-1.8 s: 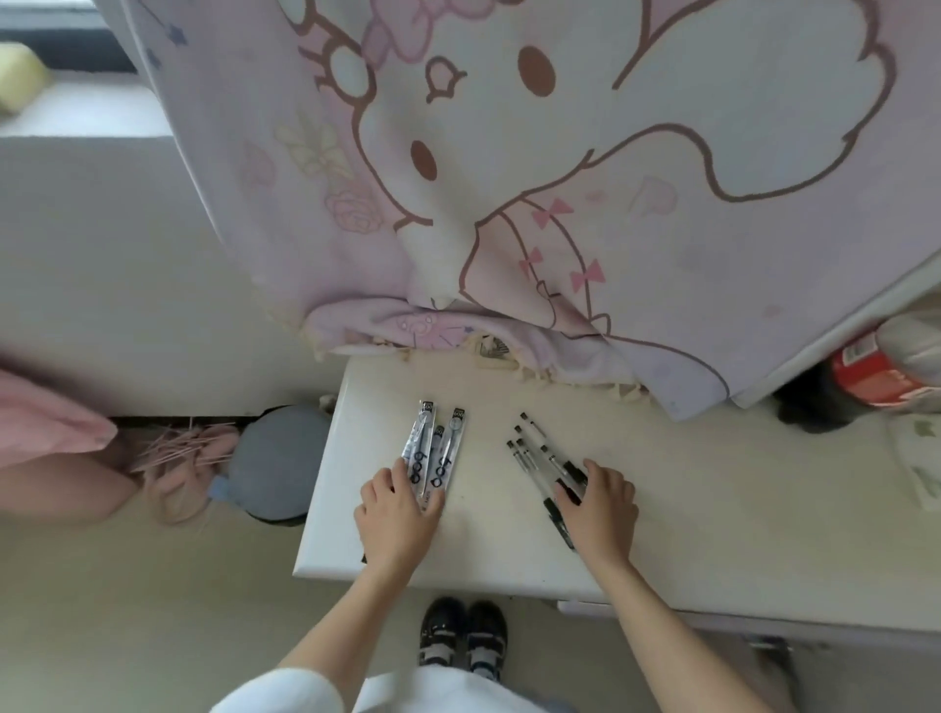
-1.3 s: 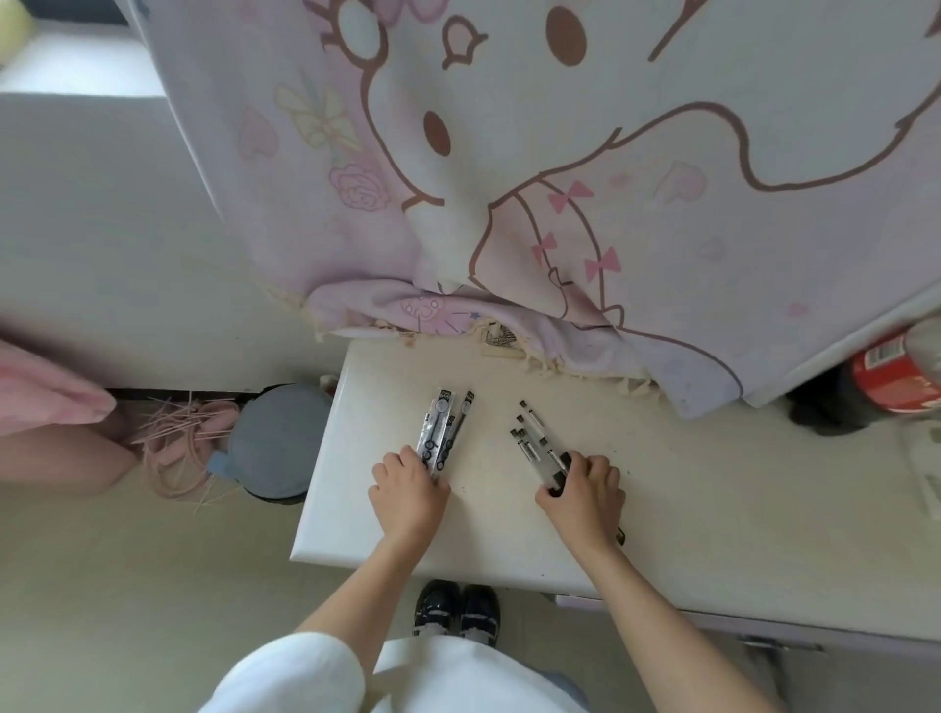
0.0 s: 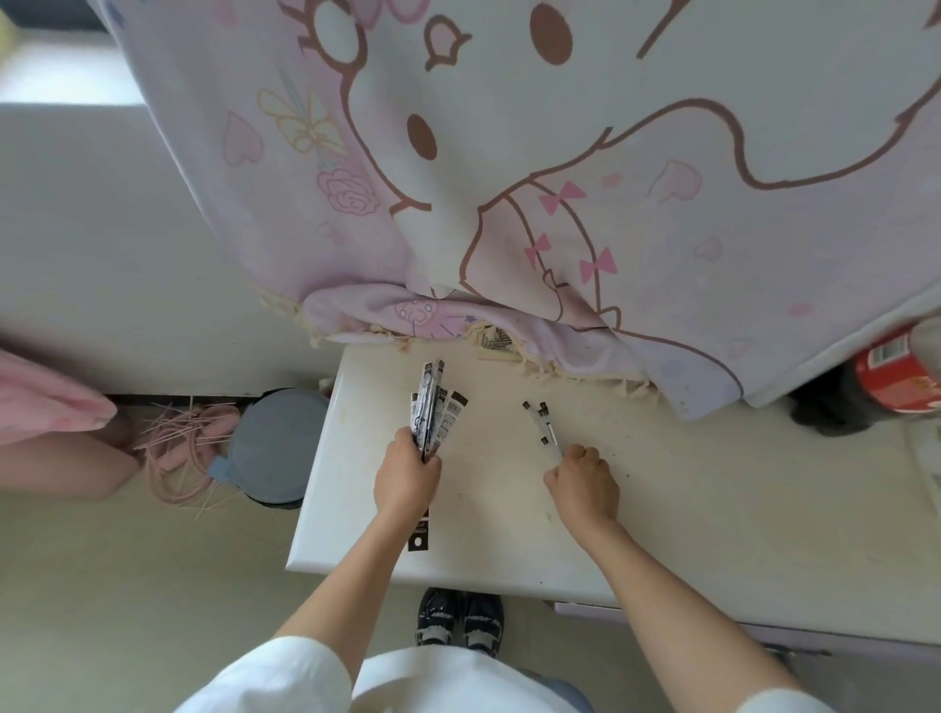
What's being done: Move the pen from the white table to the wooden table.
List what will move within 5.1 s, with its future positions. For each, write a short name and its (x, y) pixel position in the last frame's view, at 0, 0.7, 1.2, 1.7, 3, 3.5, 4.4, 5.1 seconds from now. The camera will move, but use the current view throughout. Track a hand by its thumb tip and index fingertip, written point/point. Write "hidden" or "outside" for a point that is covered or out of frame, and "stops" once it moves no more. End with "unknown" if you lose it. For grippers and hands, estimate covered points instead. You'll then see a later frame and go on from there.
bunch of packaged pen refills: (426, 453) (450, 442) (449, 440) (416, 530) outside hidden hidden hidden
bunch of black-grip pens: (562, 459) (605, 466) (601, 507) outside outside hidden hidden hidden
left hand: (427, 459)/(418, 450) (453, 456)/(449, 425) (453, 451)/(453, 414) (417, 537)/(446, 506) outside unknown
right hand: (569, 469)/(578, 459) (582, 453)/(594, 455) (587, 492)/(602, 502) (485, 693)/(486, 706) outside unknown

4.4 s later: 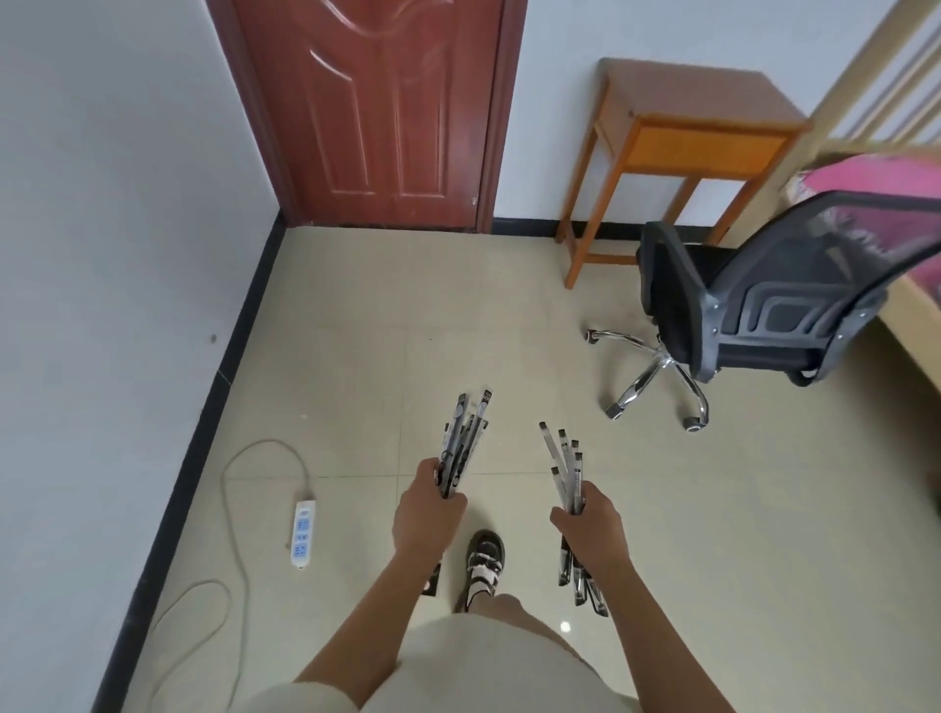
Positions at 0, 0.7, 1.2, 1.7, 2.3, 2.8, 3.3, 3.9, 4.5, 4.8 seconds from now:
bunch of packaged pen refills: (448, 485) (447, 204) (516, 129) (578, 99) (651, 72) (692, 48) (683, 49) (697, 58) (675, 58) (671, 69)
bunch of black-grip pens: (573, 517) (525, 231) (571, 184) (620, 152) (672, 130) (736, 80) (724, 84) (748, 81) (722, 68) (716, 79)
left hand: (451, 496)/(445, 464) (447, 232)/(443, 221) (513, 161)/(513, 154) (571, 129)/(570, 125) (645, 103)/(646, 100) (681, 78)/(681, 73) (674, 77)/(671, 73) (684, 85)/(681, 78) (664, 81)/(652, 73) (670, 96)/(654, 90)
right hand: (561, 512)/(577, 513) (518, 248)/(527, 239) (564, 197)/(570, 190) (609, 160)/(614, 161) (665, 137)/(672, 132) (725, 92)/(728, 87) (712, 95)/(715, 92) (738, 91)/(735, 93) (716, 80)/(714, 81) (707, 95)/(716, 92)

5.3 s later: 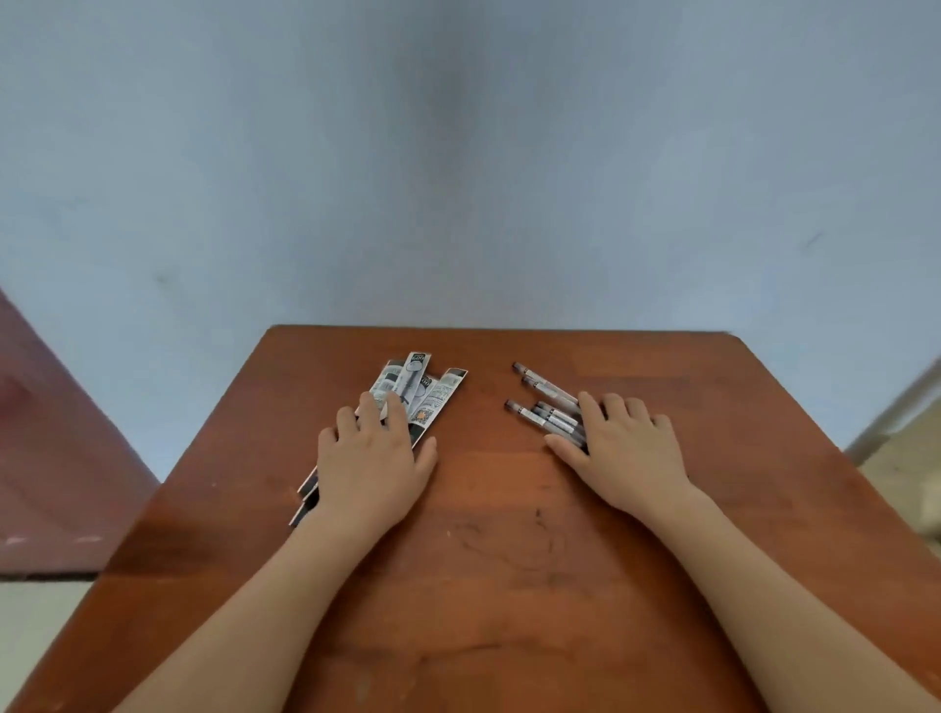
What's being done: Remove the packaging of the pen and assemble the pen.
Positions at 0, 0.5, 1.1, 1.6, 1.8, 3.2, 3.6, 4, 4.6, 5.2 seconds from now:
bunch of packaged pen refills: (385, 434) (388, 505) stops
bunch of black-grip pens: (573, 423) (602, 448) stops
clear pen barrel with black grip: hidden hidden (586, 454) (554, 436) (545, 422) (490, 391) (482, 411) (480, 416) (505, 432) (499, 439)
clear pen cap with black clip: hidden hidden hidden (611, 434) (611, 420) (612, 401) (545, 467) (542, 475) stops
small metal pen nose cone: hidden hidden hidden hidden hidden (556, 373) (552, 400) (547, 414) (571, 435) (572, 439)
left hand: (428, 434)/(387, 391) (494, 489)/(484, 475) (516, 509)/(518, 449) (532, 440)/(526, 401) (531, 433)/(540, 413) (505, 403)/(504, 390) (492, 411)/(487, 411) (484, 419)/(494, 413) (517, 439)/(519, 430) (505, 437)/(515, 443)
right hand: (547, 427)/(580, 384) (611, 414)/(628, 381) (608, 479)/(624, 478) (591, 432)/(603, 435) (588, 420)/(595, 422) (597, 402)/(608, 406) (538, 468)/(525, 444) (533, 467)/(536, 452) (564, 401)/(562, 449) (546, 446)/(545, 436)

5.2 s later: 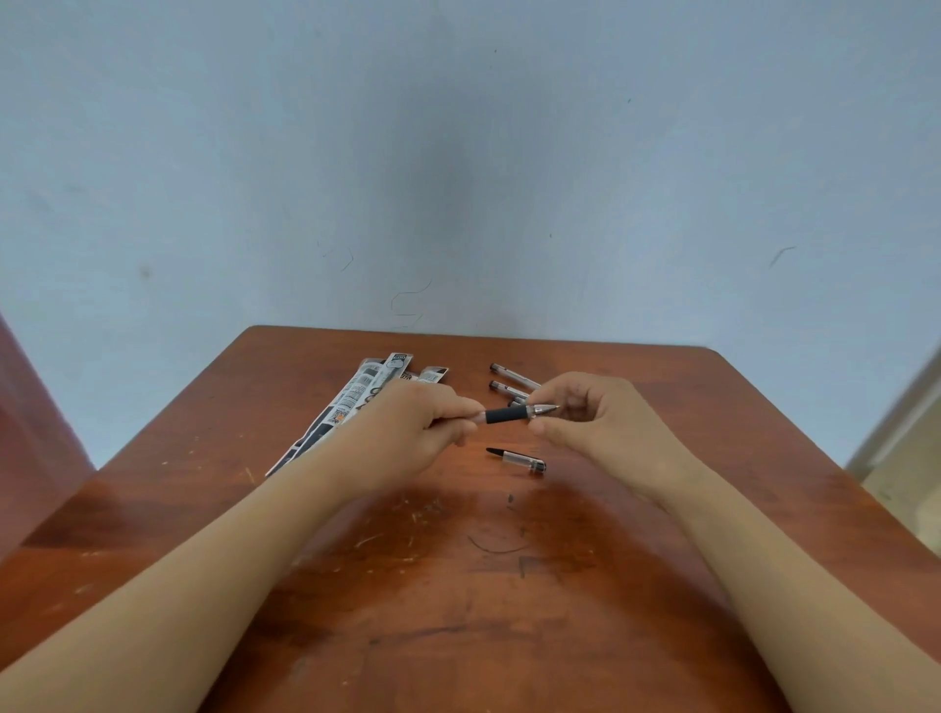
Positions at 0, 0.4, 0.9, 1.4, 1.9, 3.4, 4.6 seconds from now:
clear pen barrel with black grip: (470, 418) (473, 421) (474, 423) (473, 423) (460, 412) (454, 411) (507, 503)
small metal pen nose cone: (544, 410) (542, 416) (545, 419) (546, 420) (572, 462) (569, 475) (569, 475)
empty translucent pen refill: hidden hidden hidden hidden hidden (530, 416) (669, 389)
left hand: (477, 414)/(487, 424) (483, 415)/(495, 413) (485, 420)/(495, 422) (485, 419)/(497, 417) (468, 412)/(482, 401) (461, 410)/(475, 403) (520, 502)/(533, 502)
right hand: (519, 423)/(516, 407) (535, 399)/(535, 430) (533, 395)/(536, 427) (534, 408)/(535, 421) (567, 462)/(554, 463) (571, 425)/(575, 428) (717, 407)/(712, 404)

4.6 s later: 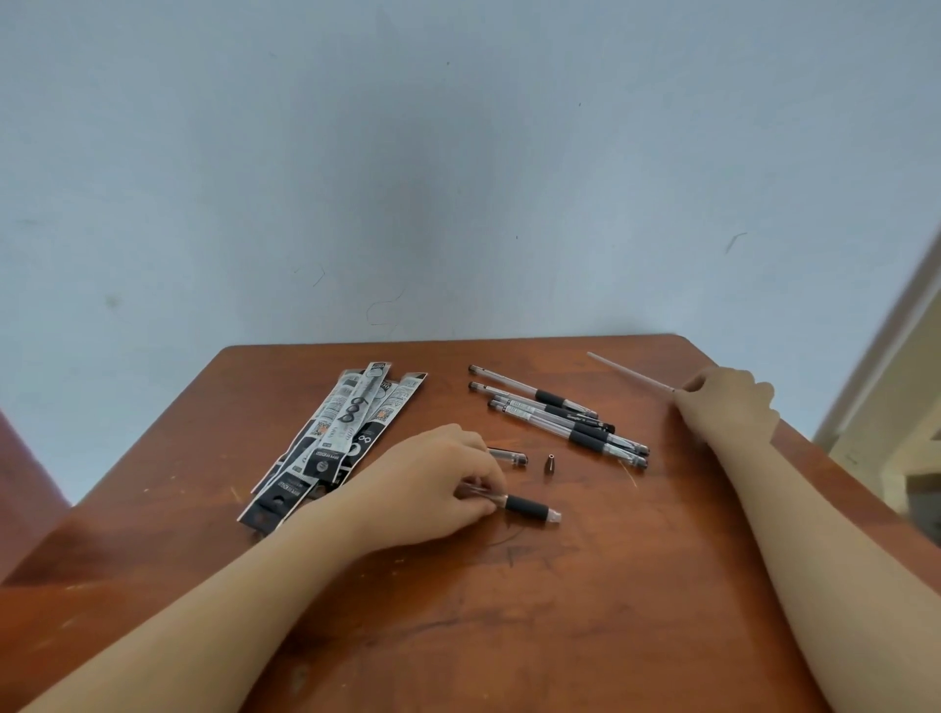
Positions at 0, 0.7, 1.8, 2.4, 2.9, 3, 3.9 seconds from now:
black and white refill wrapper: hidden hidden (356, 390) (424, 390) (423, 385) (423, 391) (414, 386)
left hand: (504, 496)/(517, 494) (504, 497)/(524, 489) (343, 396)/(350, 399) (433, 391)/(441, 392) (437, 390)/(446, 374) (434, 395)/(443, 387) (423, 384)/(430, 387)
right hand: (686, 390)/(682, 387) (685, 395)/(686, 390) (469, 425)/(471, 435) (512, 359)/(531, 303) (503, 376)/(496, 373) (498, 380)/(491, 375) (501, 394)/(496, 375)

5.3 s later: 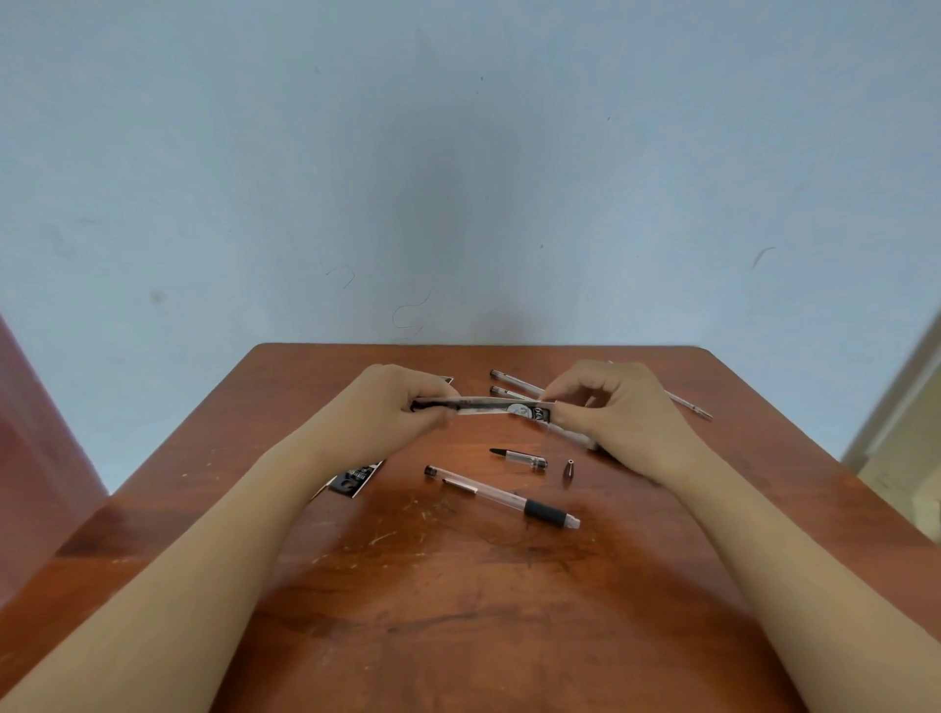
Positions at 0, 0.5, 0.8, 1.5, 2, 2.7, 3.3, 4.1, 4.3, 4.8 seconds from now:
black and white refill wrapper: (434, 406) (399, 389) (331, 346) (251, 409) stops
black ink pen refill: hidden (552, 369) (580, 345) (541, 372) (504, 392) (506, 404) (473, 399) (494, 418) (495, 419) (500, 391)
tiny refill tip protector: hidden hidden hidden hidden hidden hidden (703, 384) (702, 441) (702, 441) hidden
left hand: (454, 408)/(460, 420) (427, 379)/(435, 396) (336, 337)/(340, 353) (268, 400)/(264, 393) (485, 412)/(483, 390) (482, 397)/(506, 400) (459, 399)/(478, 405) (479, 420)/(498, 423) (480, 418)/(499, 423) (489, 397)/(501, 407)
right hand: (539, 406)/(536, 408) (599, 362)/(592, 364) (633, 354)/(630, 364) (601, 372)/(593, 375) (549, 384)/(543, 389) (550, 391)/(550, 402) (701, 385)/(704, 394) (718, 440)/(699, 439) (718, 439)/(702, 433) (588, 354)/(584, 366)

